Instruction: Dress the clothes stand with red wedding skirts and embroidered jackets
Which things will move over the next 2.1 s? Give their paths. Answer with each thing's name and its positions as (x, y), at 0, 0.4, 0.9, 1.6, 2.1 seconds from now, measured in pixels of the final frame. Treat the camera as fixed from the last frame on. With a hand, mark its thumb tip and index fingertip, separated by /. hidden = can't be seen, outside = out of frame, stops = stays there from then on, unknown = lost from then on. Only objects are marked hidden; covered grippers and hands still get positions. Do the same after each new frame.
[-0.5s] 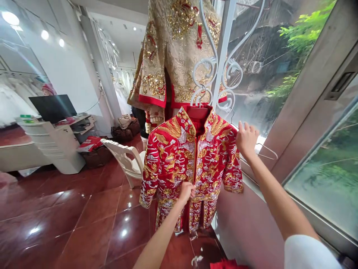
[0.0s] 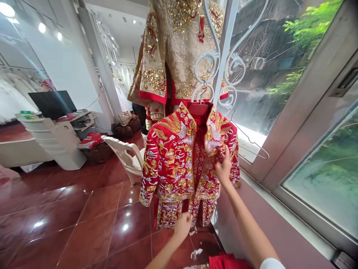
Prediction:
red embroidered wedding jacket: (189, 158) (197, 165) (196, 162) (190, 162) (188, 160)
right hand: (218, 161)/(223, 148) (252, 161)/(250, 157) (243, 162)/(242, 163) (217, 206)/(216, 213) (215, 235)/(215, 237)

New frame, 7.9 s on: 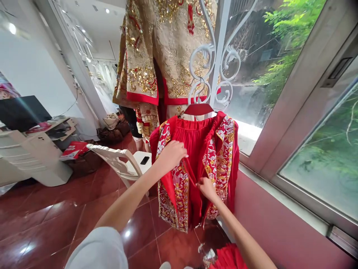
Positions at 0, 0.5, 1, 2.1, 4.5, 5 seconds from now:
red pleated skirt with embroidered panels: (195, 170) (195, 166) (178, 172) (191, 177) (181, 179) (174, 184)
left hand: (187, 154)/(183, 156) (180, 156)/(172, 144) (134, 132)/(132, 126) (149, 127)/(148, 130) (142, 139)/(143, 137) (124, 112)/(127, 112)
right hand: (199, 183)/(198, 185) (225, 229)/(212, 221) (198, 121)/(203, 116) (237, 140)/(236, 141) (220, 130)/(221, 125) (220, 135)/(224, 127)

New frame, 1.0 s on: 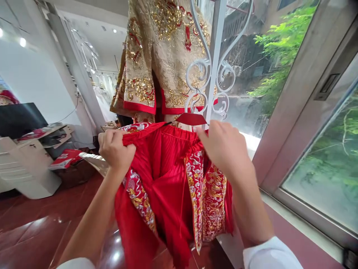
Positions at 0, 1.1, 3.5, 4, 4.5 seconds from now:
red pleated skirt with embroidered panels: (173, 187) (188, 191) (178, 194) (169, 200) (169, 201)
left hand: (128, 141)/(128, 135) (145, 135)/(145, 139) (137, 149)/(138, 147) (119, 120)/(123, 120) (141, 122)/(142, 127)
right hand: (195, 131)/(201, 126) (237, 151)/(236, 152) (219, 140)/(220, 135) (219, 146)/(223, 137) (214, 152)/(217, 144)

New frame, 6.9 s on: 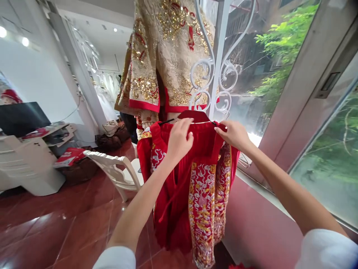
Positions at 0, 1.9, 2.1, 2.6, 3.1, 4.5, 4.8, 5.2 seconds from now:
red pleated skirt with embroidered panels: (187, 183) (182, 175) (186, 177) (190, 180) (194, 184) (201, 182) (197, 180) (191, 180)
right hand: (216, 128)/(219, 130) (195, 117)/(201, 123) (197, 118)/(203, 123) (211, 136)/(218, 123) (231, 128)/(224, 128) (234, 127)/(227, 131) (231, 130)/(230, 136) (234, 147)/(231, 149)

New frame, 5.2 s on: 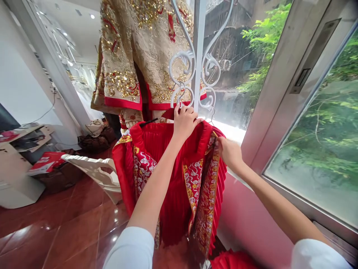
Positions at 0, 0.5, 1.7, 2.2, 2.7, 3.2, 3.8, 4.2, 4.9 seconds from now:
red pleated skirt with embroidered panels: (176, 179) (187, 187) (177, 177) (166, 187) (174, 190) (183, 180) (175, 182) (168, 192) (181, 182)
red and black clothes hanger: (172, 114) (173, 114) (176, 114) (175, 114) (173, 114) (175, 115) (175, 115) (176, 115) (180, 114)
left hand: (201, 117)/(198, 120) (198, 115)/(199, 120) (123, 151)/(126, 154) (78, 89)/(85, 96) (147, 124)/(138, 131) (146, 155)/(138, 148) (110, 134)/(102, 141) (129, 120)/(124, 126) (177, 113)/(166, 115)
right hand: (218, 144)/(216, 146) (220, 133)/(221, 135) (174, 120)/(181, 119) (174, 121)/(184, 121) (175, 121)/(184, 120) (176, 120)/(185, 120) (175, 120)/(183, 120) (174, 120)/(182, 121) (214, 136)/(216, 134)

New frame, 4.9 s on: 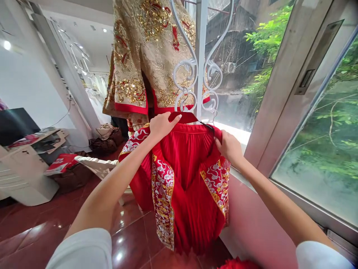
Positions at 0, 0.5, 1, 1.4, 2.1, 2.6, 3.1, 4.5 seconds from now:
red pleated skirt with embroidered panels: (185, 183) (191, 172) (192, 177) (187, 178) (189, 177) (182, 176) (180, 176) (183, 171)
left hand: (180, 116)/(170, 118) (185, 117)/(176, 122) (184, 127)/(177, 120) (196, 131)/(198, 118) (215, 122)/(212, 116) (214, 130)/(206, 129) (208, 133)/(206, 128) unknown
right hand: (217, 138)/(219, 137) (229, 105)/(228, 112) (226, 111)/(226, 113) (220, 117)/(226, 120) (214, 111)/(221, 115) (218, 129)/(211, 139) (224, 145)/(225, 149) (213, 111)/(211, 119)

